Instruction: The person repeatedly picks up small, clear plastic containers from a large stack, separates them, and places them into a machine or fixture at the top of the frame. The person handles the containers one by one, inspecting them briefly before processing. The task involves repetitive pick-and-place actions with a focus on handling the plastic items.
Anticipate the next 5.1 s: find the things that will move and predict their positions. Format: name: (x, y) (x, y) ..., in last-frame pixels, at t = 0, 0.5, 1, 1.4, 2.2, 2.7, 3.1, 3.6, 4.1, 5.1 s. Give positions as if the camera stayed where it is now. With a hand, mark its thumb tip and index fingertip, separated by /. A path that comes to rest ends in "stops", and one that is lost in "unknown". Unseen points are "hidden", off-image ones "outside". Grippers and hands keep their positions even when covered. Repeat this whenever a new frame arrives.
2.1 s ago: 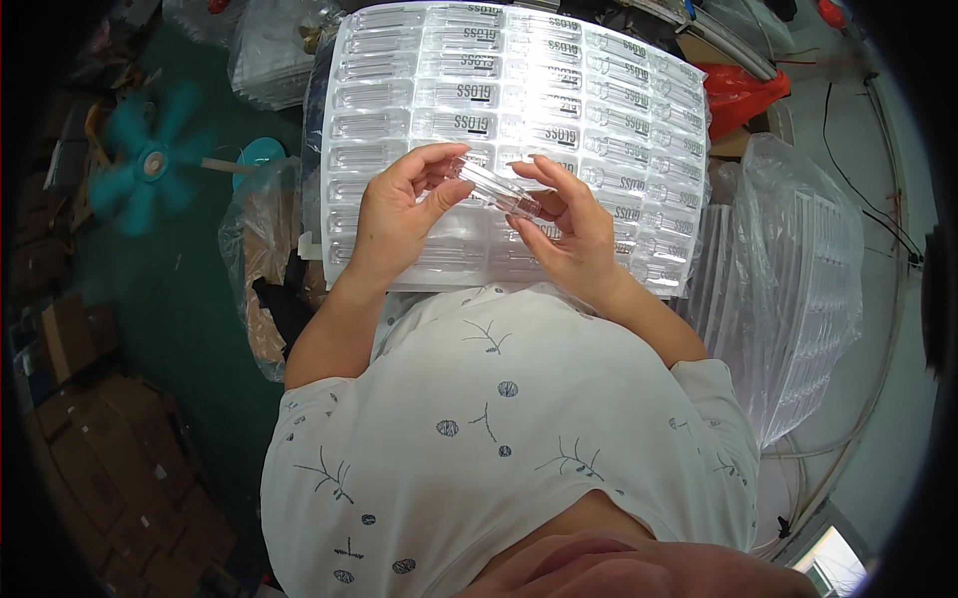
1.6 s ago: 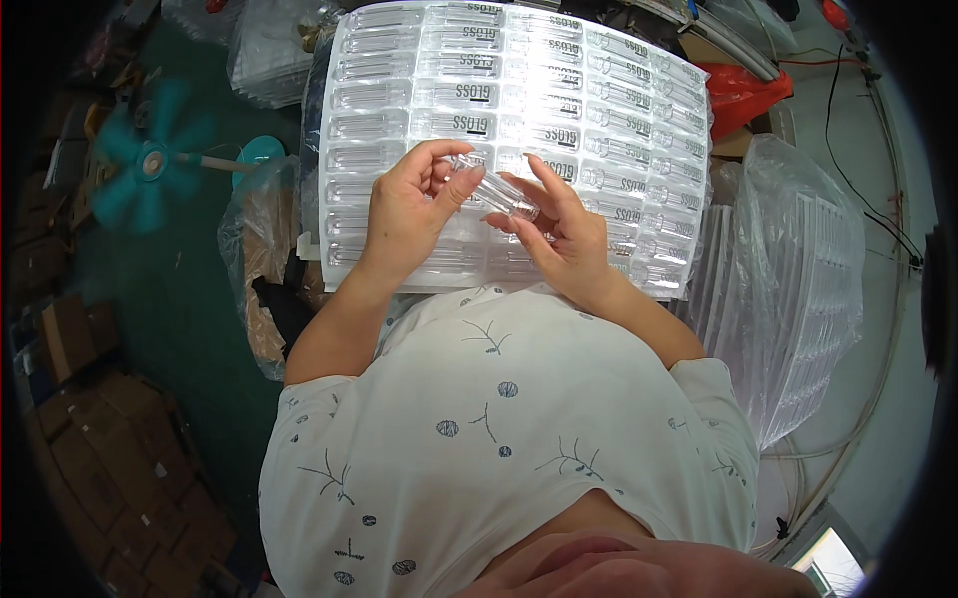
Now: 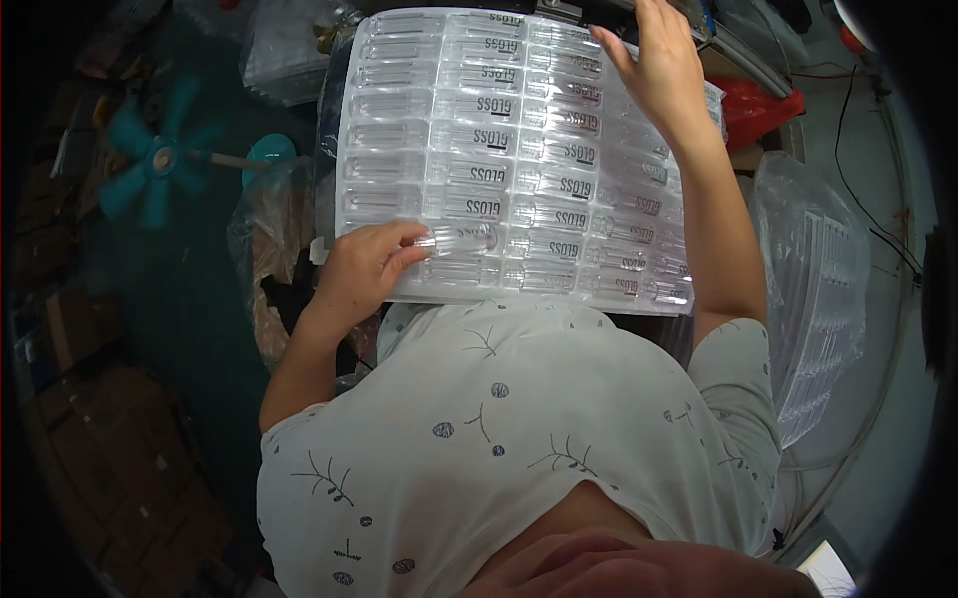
clear plastic gloss tube: (457, 274) (457, 274) (442, 253) (497, 231) (484, 208) (509, 205) (513, 205) (518, 214) (520, 208) outside
left hand: (419, 251)/(419, 229) (433, 243)/(432, 223) (419, 238)/(418, 214) (486, 259)/(456, 202) (469, 221)/(460, 173) (484, 205)/(483, 158) (487, 207)/(489, 158) (482, 216)/(487, 191) (494, 210)/(501, 155) outside
right hand: (604, 33)/outside (492, 270)/(496, 254) (487, 272)/(491, 261) (529, 248)/(523, 219) (519, 238)/(541, 172) (528, 238)/(569, 184) (530, 242)/(575, 186) (535, 239)/(576, 191) (533, 241)/(574, 187) outside

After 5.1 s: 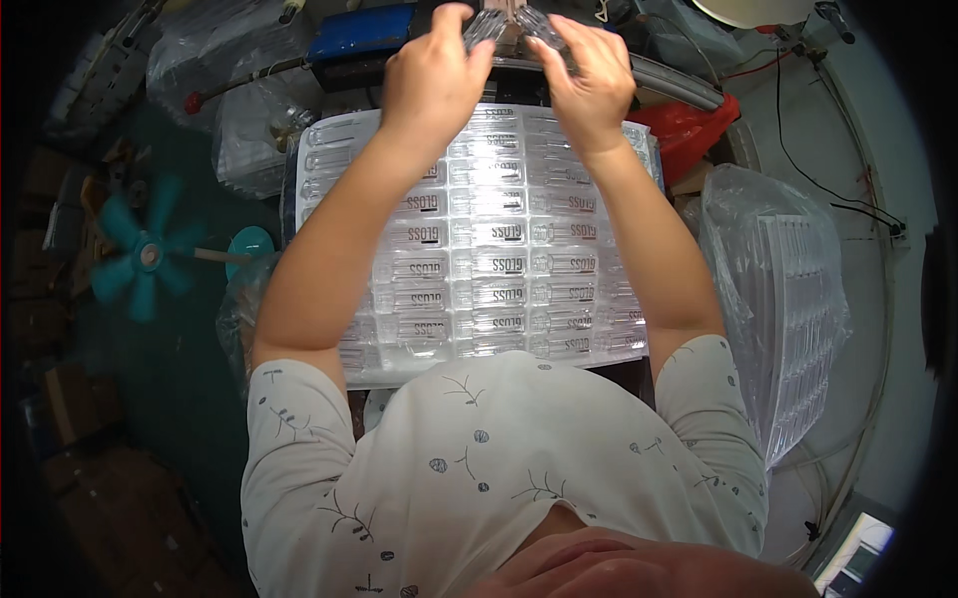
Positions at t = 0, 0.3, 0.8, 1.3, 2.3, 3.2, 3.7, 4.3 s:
clear plastic gloss tube: (484, 28) (330, 207) (419, 358) stops
clear plastic gloss tube: (539, 28) (496, 27) hidden hidden (497, 13) (497, 13) outside (303, 114)
clear plastic gloss tube: (332, 135) (332, 135) (332, 135) (332, 135) (406, 204) (496, 213) (567, 63) (501, 6)
left hand: (492, 44)/(465, 15) (314, 237)/(303, 210) (400, 369)/(395, 351) (361, 344)/(339, 315) (383, 210)/(384, 170) (501, 208)/(490, 170) (524, 7)/outside (276, 135)/(272, 126)
right hand: (533, 46)/(552, 20) (504, 23)/(508, 5) (534, 155)/(544, 116) (552, 239)/(553, 207) (440, 240)/(435, 191) (514, 253)/(529, 217) (570, 81)/(587, 61) (498, 26)/(503, 10)

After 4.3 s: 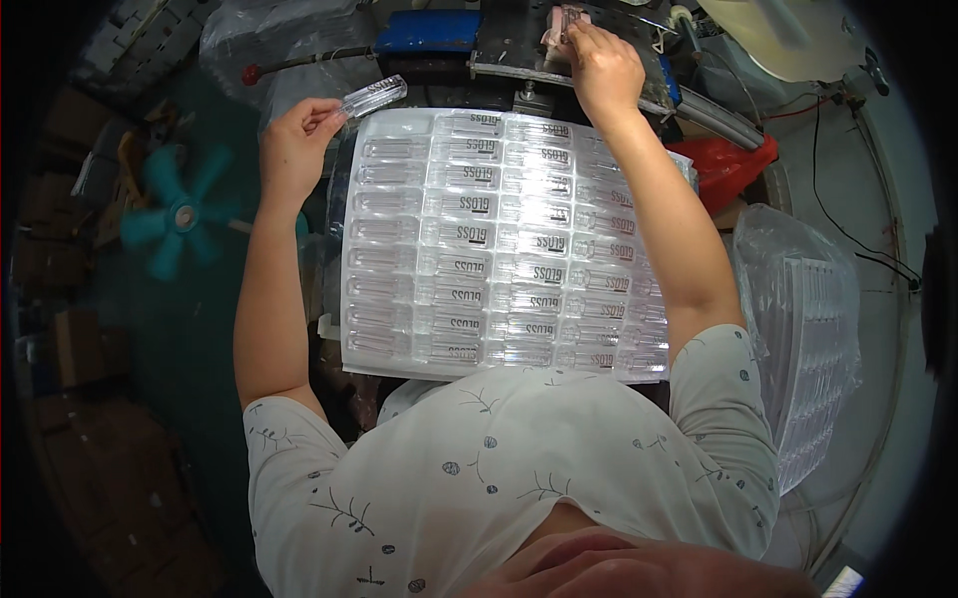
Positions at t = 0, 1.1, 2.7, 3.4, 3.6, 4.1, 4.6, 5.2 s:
clear plastic gloss tube: (371, 99) (398, 119) stops
clear plastic gloss tube: (570, 25) (571, 36) (571, 36) (571, 36) (571, 36) (571, 36) (570, 17) (386, 126)
clear plastic gloss tube: (394, 149) (396, 132) (546, 193) (559, 193) (558, 194) (559, 200) (630, 96) (569, 25)
left hand: (343, 114)/(339, 105) (359, 126)/(364, 113) (555, 160)/(546, 161) (563, 175)/(548, 160) (567, 178)/(533, 173) (563, 163)/(517, 190) (587, 41)/(565, 18) (351, 130)/(353, 117)
right hand: (566, 44)/(572, 30) (417, 153)/(418, 129) (543, 234)/(577, 171) (546, 237)/(585, 176) (546, 237)/(584, 177) (547, 237)/(576, 189) (632, 111)/(649, 95) (555, 70)/(577, 33)

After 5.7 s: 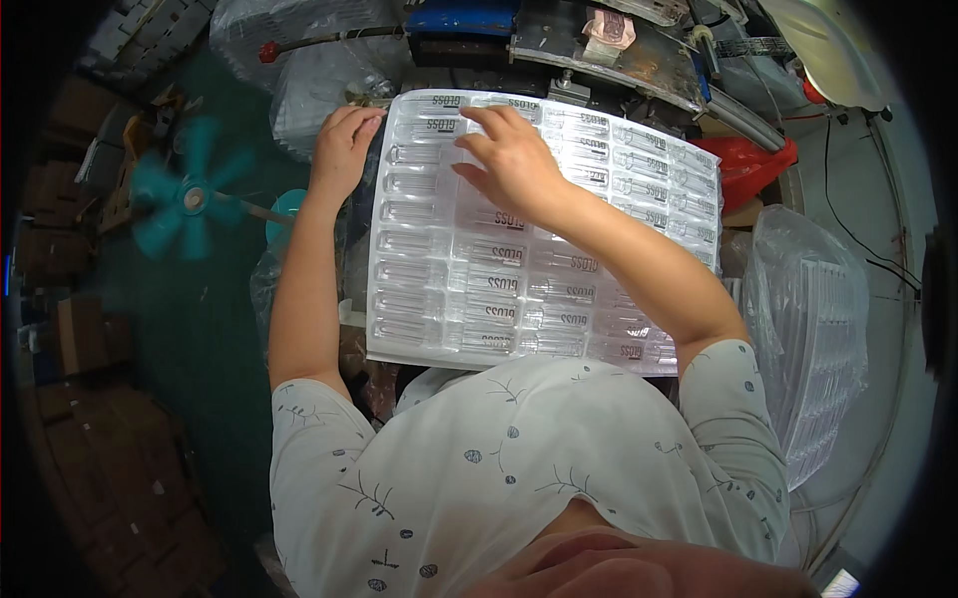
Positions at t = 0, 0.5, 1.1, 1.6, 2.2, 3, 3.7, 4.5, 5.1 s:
clear plastic gloss tube: (611, 27) (611, 27) (611, 27) (611, 27) (572, 31) (416, 154) stops
clear plastic gloss tube: (421, 154) (492, 151) (565, 170) (581, 170) (624, 28) (608, 31) stops
clear plastic gloss tube: (416, 184) (416, 184) (416, 184) (416, 184) (416, 184) (416, 184) (506, 255) (549, 276) (554, 253)
left hand: (378, 124)/(380, 114) (471, 156)/(469, 110) (559, 160)/(552, 122) (571, 127)/(573, 145) (572, 52)/(544, 19) (392, 166)/(391, 146) (479, 228)/(481, 161) (522, 297)/(528, 247) (530, 263)/(529, 219)
right hand: (462, 166)/(463, 143) (498, 181)/(505, 133) (575, 218)/(613, 155) (592, 205)/(607, 169) (619, 52)/(631, 35) (517, 172)/(523, 147) (519, 206)/(526, 196) (565, 284)/(556, 256) (573, 290)/(572, 227)

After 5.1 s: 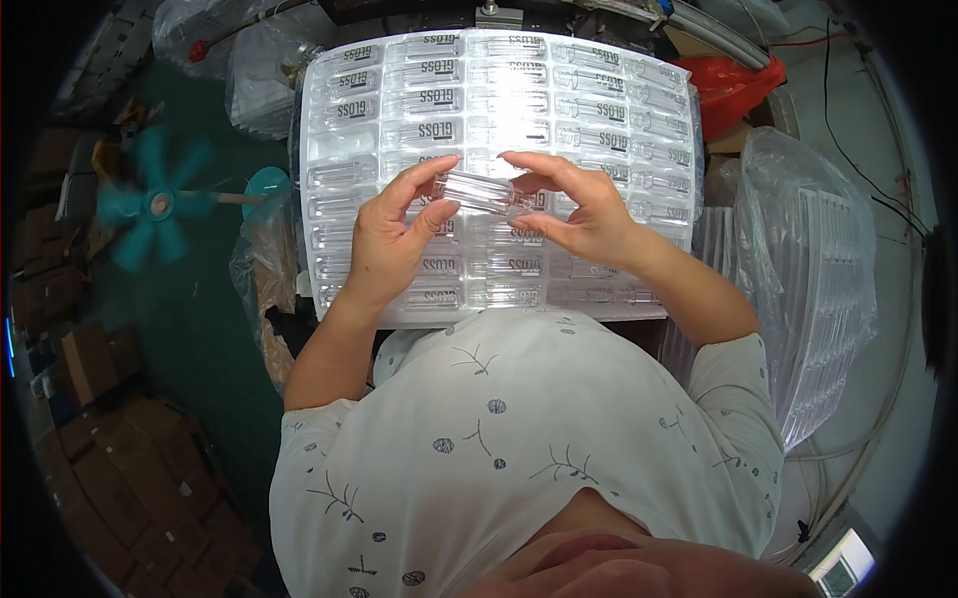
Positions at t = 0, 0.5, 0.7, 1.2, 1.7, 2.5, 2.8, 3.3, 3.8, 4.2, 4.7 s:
clear plastic gloss tube: outside outside outside outside outside (356, 13) (327, 138) (321, 144) stops
clear plastic gloss tube: (479, 193) (490, 188) (492, 185) (556, 119) outside outside outside stops
clear plastic gloss tube: (338, 175) (338, 175) (338, 175) (338, 175) (338, 175) (338, 175) (338, 175) (338, 175) (384, 155) (428, 145) (529, 56)
left hand: (458, 208)/(452, 158) (459, 193)/(457, 147) (461, 185)/(458, 144) (500, 59)/(510, 75) outside (332, 44)/(324, 38) (310, 146)/(309, 131) (306, 152)/(299, 136) (372, 178)/(363, 122) (413, 156)/(412, 112) (476, 2)/(473, 9)
right hand: (518, 232)/(502, 161) (522, 209)/(527, 152) (525, 210)/(533, 152) (567, 146)/(581, 109) outside outside (512, 30)/outside (367, 181)/(361, 160) (422, 193)/(410, 127) (466, 188)/(465, 114) (544, 94)/(558, 55)

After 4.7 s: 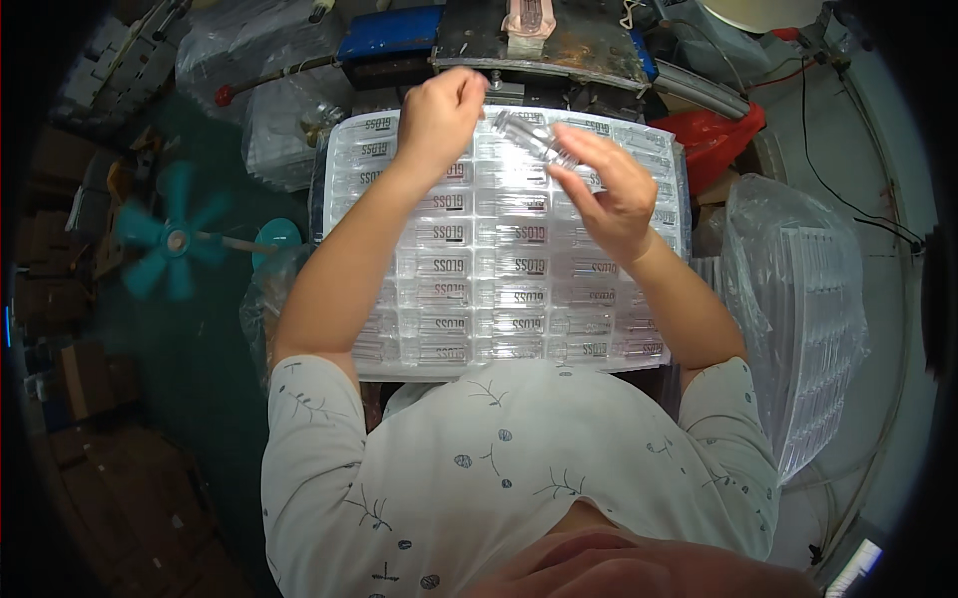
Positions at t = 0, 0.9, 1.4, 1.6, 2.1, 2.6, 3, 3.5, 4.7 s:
clear plastic gloss tube: (528, 13) (341, 149) (369, 230) stops
clear plastic gloss tube: (533, 141) (531, 30) (519, 36) (519, 36) hidden hidden hidden (530, 25) (362, 264)
clear plastic gloss tube: (361, 264) (361, 264) (361, 264) (361, 264) (392, 239) (445, 214) (462, 213) (588, 107) (514, 45)
left hand: (487, 82)/(484, 88) (310, 168)/(306, 153) (341, 243)/(340, 227) (322, 242)/(319, 228) (382, 272)/(364, 217) (419, 223)/(415, 179) (434, 216)/(439, 171) (527, 33)/(510, 36) (344, 273)/(343, 254)
right hand: (545, 172)/(557, 139) (539, 43)/(549, 14) (420, 222)/(414, 204) (393, 269)/(387, 248) (422, 245)/(417, 228) (487, 242)/(491, 170) (495, 247)/(509, 184) (589, 132)/(605, 105) (457, 214)/(448, 188)

